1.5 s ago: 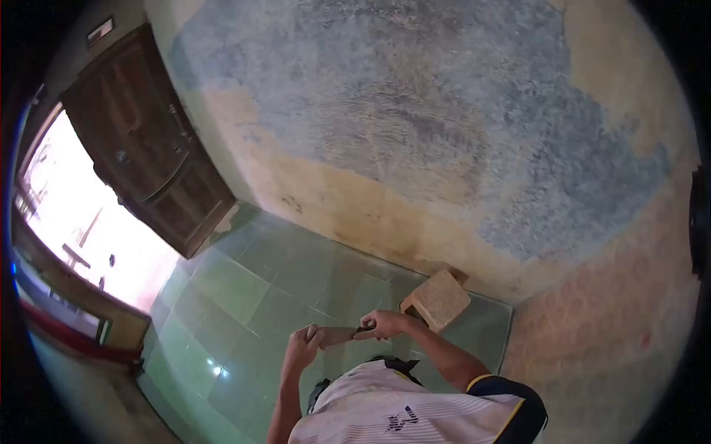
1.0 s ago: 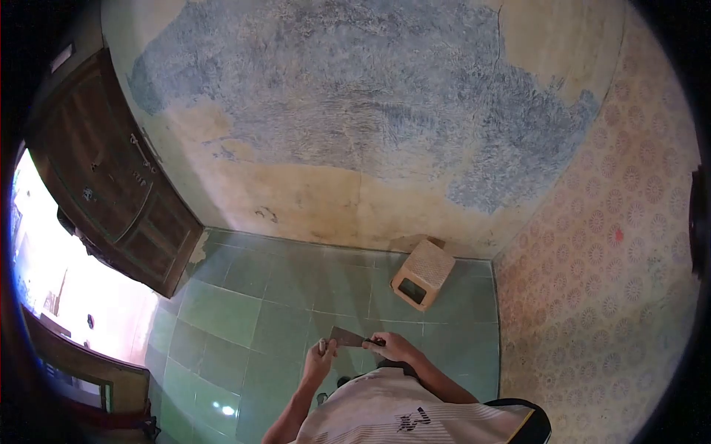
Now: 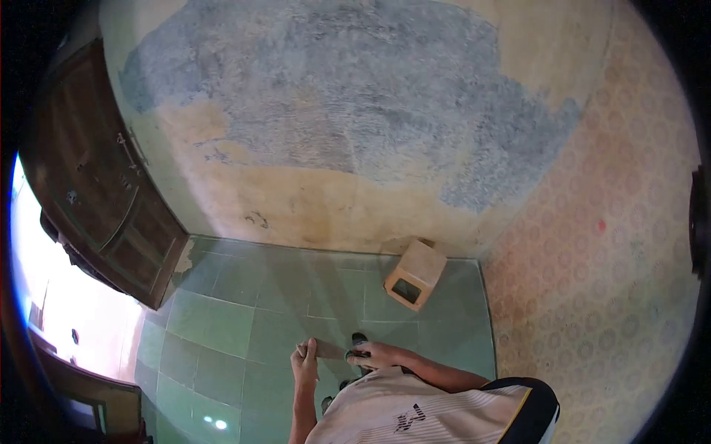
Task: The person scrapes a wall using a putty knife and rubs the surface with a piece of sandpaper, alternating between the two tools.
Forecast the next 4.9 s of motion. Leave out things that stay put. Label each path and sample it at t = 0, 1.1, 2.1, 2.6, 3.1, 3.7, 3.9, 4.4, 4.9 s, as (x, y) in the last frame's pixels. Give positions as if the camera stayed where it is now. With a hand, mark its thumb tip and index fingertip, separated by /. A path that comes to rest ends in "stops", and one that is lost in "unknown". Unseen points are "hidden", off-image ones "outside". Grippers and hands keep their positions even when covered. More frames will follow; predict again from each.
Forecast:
putty knife with green and black handle: (341, 352) (250, 267) (228, 145) (221, 122) (220, 118) stops
folded piece of sandpaper: (302, 351) (222, 276) (218, 157) (219, 129) (218, 125) stops
left hand: (311, 342)/(316, 354) (228, 264)/(234, 274) (218, 154)/(215, 149) (217, 135)/(216, 115) (219, 131)/(216, 112) (220, 125)/(215, 111) stops
right hand: (349, 362)/(356, 361) (257, 269)/(251, 262) (229, 147)/(229, 144) (220, 120)/(223, 120) (218, 116)/(221, 117) (220, 113)/(222, 116) (218, 114)/(221, 117) (220, 112)/(223, 114) (215, 113)/(217, 116)

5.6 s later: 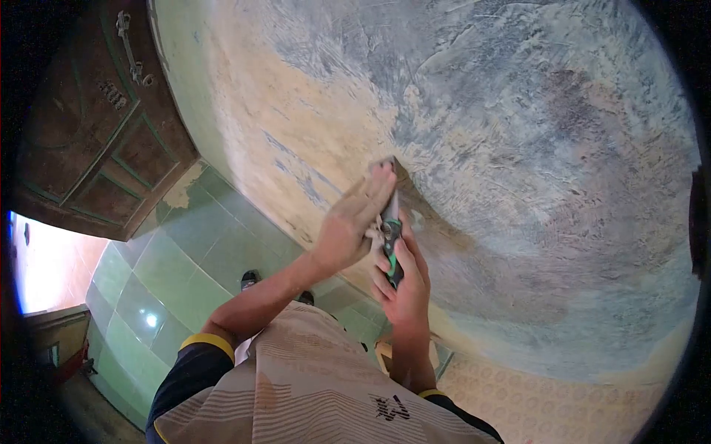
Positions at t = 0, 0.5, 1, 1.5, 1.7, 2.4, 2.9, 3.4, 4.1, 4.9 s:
putty knife with green and black handle: (391, 221) (388, 202) (383, 184) (395, 201) (387, 201) (388, 203) (373, 163) (345, 145) (339, 154) (337, 169)
folded piece of sandpaper: (374, 232) (373, 213) (368, 197) (375, 215) (369, 214) (366, 208) (360, 178) (331, 160) (325, 160) (325, 172)
left hand: (377, 221)/(393, 174) (366, 202)/(386, 151) (370, 186)/(383, 125) (380, 205)/(394, 151) (374, 207)/(388, 150) (369, 203)/(388, 152) (354, 176)/(364, 116) (335, 160)/(335, 92) (334, 161)/(342, 93) (316, 164)/(347, 106)
right hand: (401, 242)/(393, 212) (398, 217)/(390, 189) (398, 206)/(389, 174) (405, 215)/(398, 184) (397, 221)/(393, 187) (393, 224)/(389, 185) (387, 181)/(376, 157) (353, 170)/(344, 147) (350, 171)/(348, 148) (348, 184)/(342, 162)

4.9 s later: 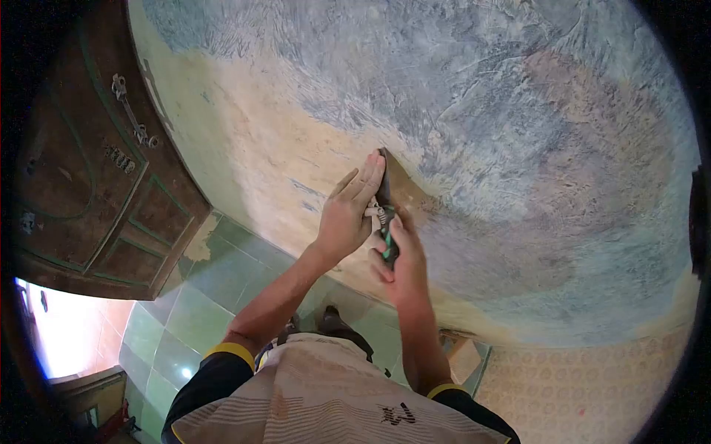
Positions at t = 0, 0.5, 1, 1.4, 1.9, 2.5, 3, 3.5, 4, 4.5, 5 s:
putty knife with green and black handle: (384, 208) (402, 204) (398, 201) (383, 195) (394, 211) (369, 252) (215, 314) (154, 260) (162, 179) (132, 125) (143, 76)
folded piece of sandpaper: (374, 212) (388, 220) (381, 216) (364, 205) (381, 222) (320, 293) (186, 320) (126, 280) (140, 180) (119, 121) (144, 73)
left hand: (363, 206)/(384, 155) (371, 215)/(390, 165) (375, 212)/(388, 160) (355, 204)/(371, 154) (364, 217)/(384, 168) (330, 296)/(342, 283) (191, 304)/(202, 314) (131, 259)/(139, 275) (146, 167)/(153, 173) (133, 111)/(135, 110) (152, 62)/(154, 70)
right hand: (398, 218)/(387, 201) (420, 207)/(404, 192) (419, 209)/(400, 194) (401, 206)/(380, 192) (405, 216)/(388, 203) (378, 256)/(364, 254) (221, 321)/(230, 327) (169, 271)/(174, 262) (167, 197)/(172, 202) (127, 142)/(129, 149) (125, 91)/(147, 68)

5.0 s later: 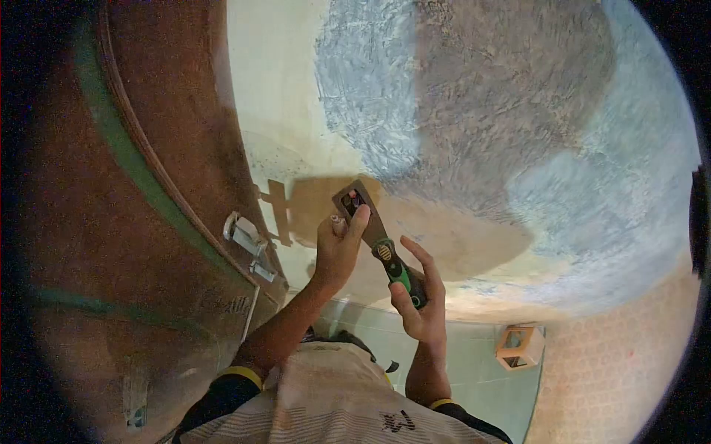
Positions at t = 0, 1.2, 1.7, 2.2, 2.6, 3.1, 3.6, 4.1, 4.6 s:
putty knife with green and black handle: (380, 244) (363, 235) (381, 231) (371, 210) (375, 225) (370, 225) (367, 223) (362, 211) (371, 223)
folded piece of sandpaper: (338, 224) (331, 212) (348, 215) (344, 213) (340, 211) (337, 211) (332, 207) (326, 194) (331, 204)
left hand: (361, 212)/(363, 222) (352, 190)/(362, 216) (364, 193)/(371, 199) (346, 167)/(351, 180) (361, 176)/(367, 185) (359, 180)/(362, 196) (355, 174)/(355, 188) (347, 165)/(346, 184) (351, 170)/(356, 191)
right hand: (392, 284)/(407, 241) (360, 266)/(378, 233) (384, 262)/(394, 229) (392, 238)/(390, 207) (387, 258)/(390, 219) (378, 262)/(380, 233) (375, 261)/(368, 231) (372, 248)/(359, 236) (381, 256)/(380, 263)

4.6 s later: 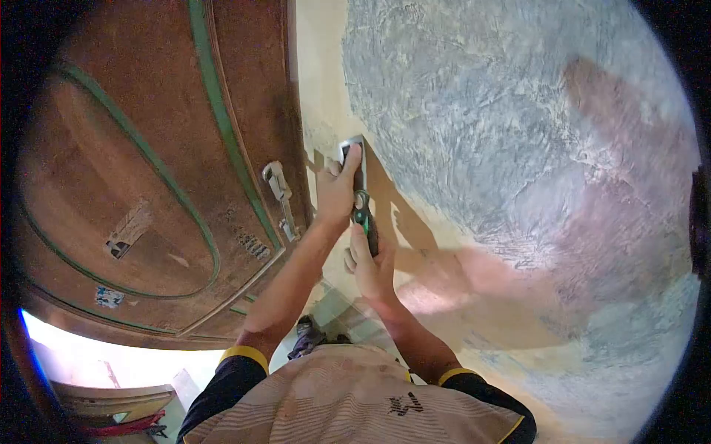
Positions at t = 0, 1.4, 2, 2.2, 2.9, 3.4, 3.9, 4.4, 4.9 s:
putty knife with green and black handle: (360, 195) (464, 271) (509, 299) (497, 286) (445, 255) (454, 272) (418, 240) (430, 269) (380, 229)
folded piece of sandpaper: (333, 168) (409, 251) (457, 273) (445, 261) (398, 222) (411, 232) (378, 207) (402, 223) (349, 194)
left hand: (355, 144)/(363, 169) (434, 246)/(425, 267) (481, 270)/(477, 291) (472, 258)/(466, 277) (422, 223)/(405, 244) (436, 233)/(420, 250) (406, 203)/(396, 224) (428, 226)/(411, 243) (373, 186)/(365, 202)
right hand: (355, 225)/(354, 234) (519, 294)/(493, 286) (568, 331)/(540, 340) (557, 318)/(529, 328) (503, 297)/(473, 300) (506, 324)/(475, 323) (475, 289)/(442, 287) (466, 330)/(438, 322) (423, 277)/(399, 261)

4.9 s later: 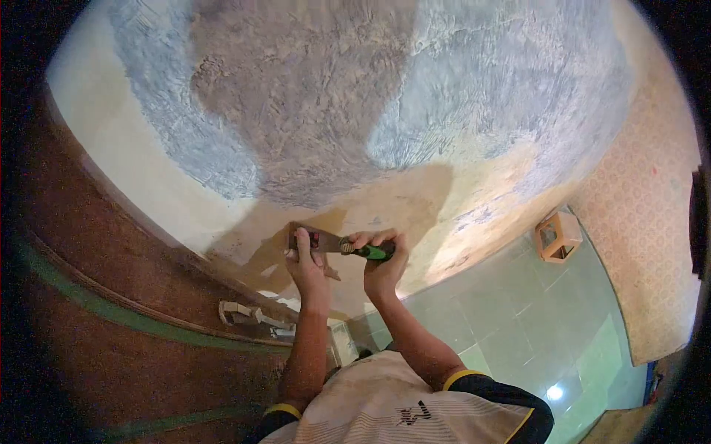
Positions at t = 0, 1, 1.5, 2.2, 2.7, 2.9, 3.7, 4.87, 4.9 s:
putty knife with green and black handle: (341, 245) (401, 260) (405, 279) (420, 279) (410, 284) (399, 277) (327, 250) (289, 241) (287, 241)
folded piece of sandpaper: (291, 254) (356, 265) (381, 297) (387, 294) (366, 296) (353, 290) (290, 256) (243, 246) (241, 246)
left hand: (298, 230)/(307, 245) (361, 243)/(375, 253) (382, 269)/(381, 270) (392, 271)/(396, 279) (364, 272)/(377, 273) (351, 267)/(365, 270) (288, 231)/(307, 238) (247, 217)/(265, 220) (244, 217)/(262, 222)
right hand: (404, 231)/(379, 245) (418, 279)/(404, 259) (423, 293)/(410, 275) (435, 283)/(428, 294) (433, 306)/(423, 292) (423, 295)/(413, 287) (351, 259)/(334, 237) (319, 257)/(304, 238) (317, 258)/(301, 238)

